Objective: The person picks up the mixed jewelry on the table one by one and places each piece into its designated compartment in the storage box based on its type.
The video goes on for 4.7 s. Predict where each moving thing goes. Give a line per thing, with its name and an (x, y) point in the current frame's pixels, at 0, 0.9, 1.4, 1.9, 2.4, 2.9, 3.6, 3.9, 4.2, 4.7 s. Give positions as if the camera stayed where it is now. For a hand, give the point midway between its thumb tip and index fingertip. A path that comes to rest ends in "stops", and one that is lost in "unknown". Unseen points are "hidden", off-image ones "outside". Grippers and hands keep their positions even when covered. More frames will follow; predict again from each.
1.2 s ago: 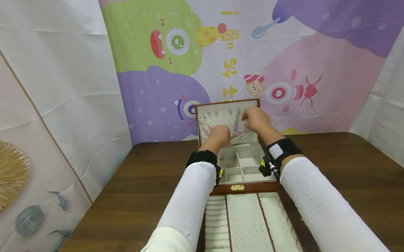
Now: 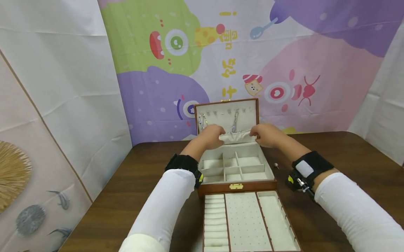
silver chain necklace with round pendant: hidden (186, 184) (186, 184) (186, 184) (186, 184) (184, 184) (184, 179) (178, 183) (172, 184) (179, 181)
small silver charm earring: hidden hidden hidden hidden hidden hidden (193, 193) (191, 207) (189, 224) (195, 222)
left hand: (222, 137) (195, 161) (185, 174) (187, 174) (186, 171) (185, 159) (183, 149) (175, 144) (166, 138) (173, 130)
right hand: (249, 137) (263, 166) (270, 173) (268, 175) (268, 176) (269, 175) (266, 174) (261, 175) (259, 177) (224, 192)

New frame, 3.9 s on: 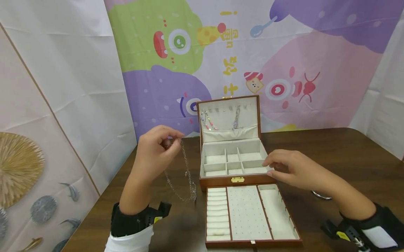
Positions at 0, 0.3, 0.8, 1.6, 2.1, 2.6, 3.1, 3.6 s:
silver chain necklace with round pendant: (181, 174) (176, 173) (182, 169) (170, 150) (175, 150) (203, 146) (213, 140) (226, 140)
small silver charm earring: (194, 195) (192, 209) (197, 205) stops
left hand: (179, 138) (170, 132) (177, 123) (165, 102) (173, 109) (203, 108) (202, 98) (204, 120)
right hand: (261, 168) (259, 170) (226, 184) (191, 195) (194, 187) (199, 149) (205, 149) (225, 120)

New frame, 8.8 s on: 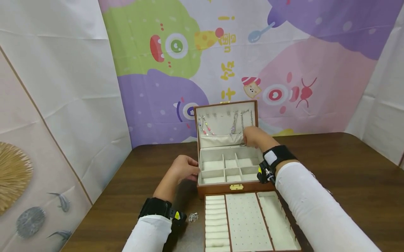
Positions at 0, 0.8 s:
left hand: (199, 166) (206, 137)
right hand: (244, 143) (247, 118)

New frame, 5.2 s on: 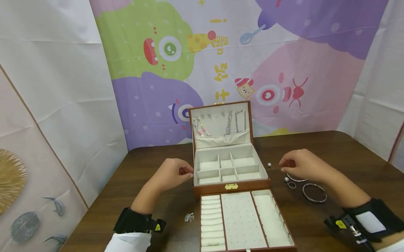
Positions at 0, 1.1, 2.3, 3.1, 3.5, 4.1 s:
closed silver bangle: (314, 193) (312, 193) (275, 172) (240, 173) (236, 170) (240, 137)
left hand: (191, 171) (194, 177) (214, 176) (228, 170) (224, 164) (230, 137)
right hand: (276, 167) (301, 182) (269, 161) (245, 167) (244, 166) (259, 161)

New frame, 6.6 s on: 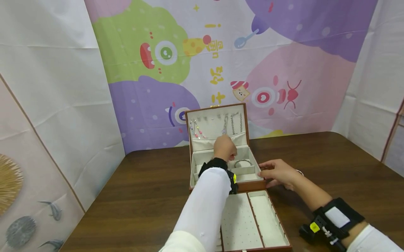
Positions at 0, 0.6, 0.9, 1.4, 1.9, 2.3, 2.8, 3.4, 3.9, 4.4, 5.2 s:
pearl stud earring: (282, 181) (282, 181) (282, 181) (282, 181) (282, 181) (282, 181) (280, 179) (262, 172) (244, 194) stops
left hand: (229, 154) (237, 147) (224, 156) (203, 169) (200, 172) (202, 174) (205, 178) (198, 194) (199, 202) stops
right hand: (253, 168) (253, 169) (253, 168) (253, 168) (255, 167) (268, 168) (274, 178) (256, 171) (239, 191) (238, 194) (241, 189)

